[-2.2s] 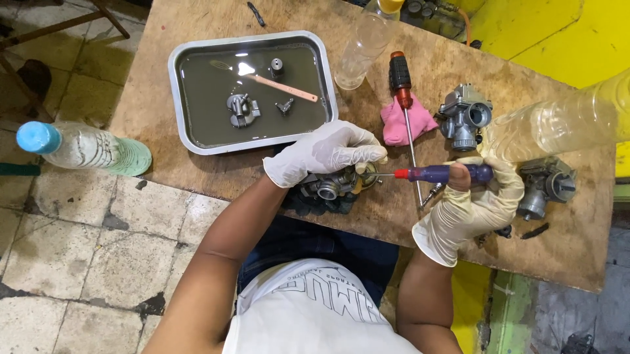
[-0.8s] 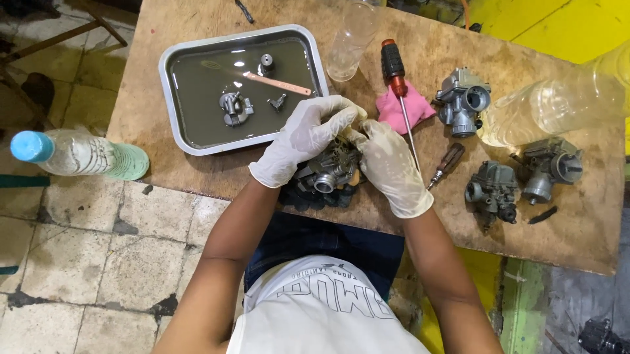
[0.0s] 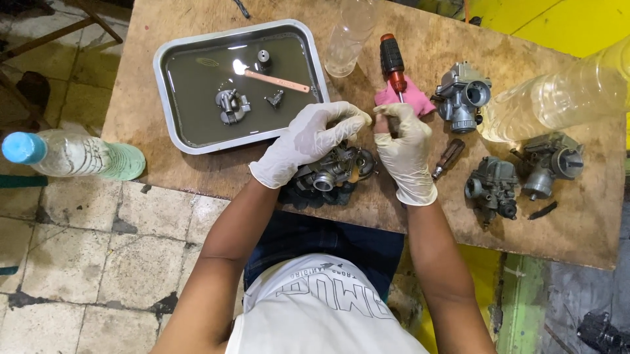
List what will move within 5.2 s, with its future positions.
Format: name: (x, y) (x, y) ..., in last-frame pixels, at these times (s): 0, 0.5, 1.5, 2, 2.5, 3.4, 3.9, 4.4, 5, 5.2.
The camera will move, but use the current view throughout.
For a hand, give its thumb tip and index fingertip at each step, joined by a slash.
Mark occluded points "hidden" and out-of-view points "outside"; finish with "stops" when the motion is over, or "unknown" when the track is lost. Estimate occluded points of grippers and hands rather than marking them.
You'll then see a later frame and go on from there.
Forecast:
thin brass needle-like tool: hidden (421, 110) (389, 164) (385, 170) (373, 184) (365, 183) (374, 178) (381, 172) hidden hidden
left hand: (365, 120)/(366, 122) (369, 141)/(368, 131) (345, 187)/(362, 156) (344, 185)/(363, 155) (338, 187)/(360, 159) stops
right hand: (378, 114)/(377, 114) (407, 112)/(418, 104) (366, 168)/(376, 165) (354, 172)/(367, 172) (363, 187)/(373, 188) (354, 186)/(362, 187) (359, 184)/(360, 183) (361, 174)/(366, 172) (353, 189)/(358, 186) (357, 189)/(364, 186)

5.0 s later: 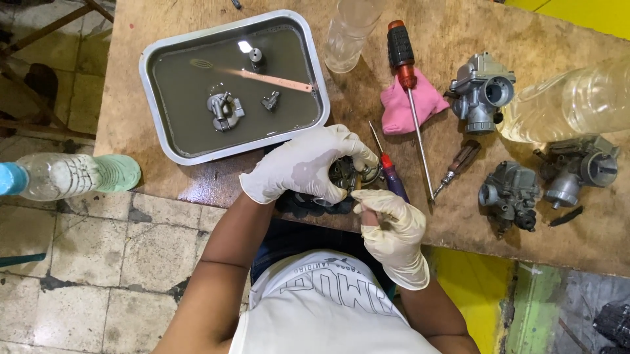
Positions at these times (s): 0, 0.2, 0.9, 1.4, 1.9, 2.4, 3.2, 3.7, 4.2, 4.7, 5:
carburetor body with tan floats: (340, 177) (339, 177) (332, 176) (323, 177) (358, 161) (355, 166) (350, 176) (346, 169) (322, 158) (327, 149) (328, 151)
left hand: (340, 199)/(365, 168) (341, 200)/(363, 170) (366, 193)/(383, 125) (350, 134)/(369, 79) (280, 146)/(319, 70) (466, 197)/(440, 38) (440, 136)/(421, 68) (411, 130)/(390, 133) (380, 108)/(367, 130) (372, 100)/(372, 114) (364, 132)/(371, 110)
right hand: (357, 201)/(362, 199) (361, 201)/(368, 198) (398, 154)/(410, 131) (295, 202)/(315, 143) (334, 185)/(376, 122) (429, 152)/(383, 108) (415, 155)/(361, 142) (400, 177)/(350, 135) (363, 185)/(327, 129) (351, 181)/(337, 125) (353, 180)/(336, 125)

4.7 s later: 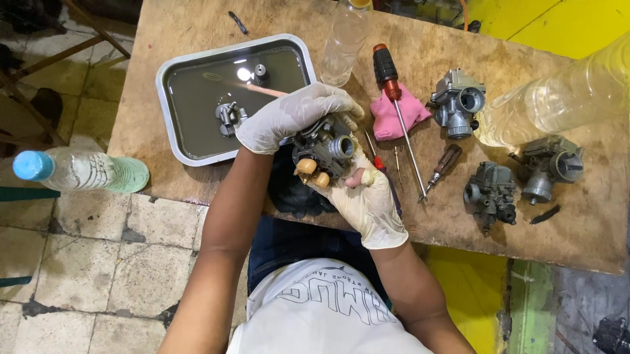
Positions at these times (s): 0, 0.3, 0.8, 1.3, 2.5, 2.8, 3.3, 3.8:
carburetor body with tan floats: (325, 149) (325, 151) (329, 148) (324, 137) (309, 130) stops
left hand: (363, 105)/(364, 118) (357, 131)/(362, 114) (350, 169)/(379, 118) (331, 130)/(358, 105) (303, 117)/(333, 90) (300, 119)/(331, 90) (304, 120)/(333, 94) (300, 123)/(335, 95)
right hand: (347, 178)/(333, 130) (348, 177)/(331, 130) (350, 175)/(334, 145) (336, 182)/(345, 131) (402, 185)/(398, 138) (413, 188)/(408, 143) (435, 175)/(417, 161) (410, 161)/(405, 141)

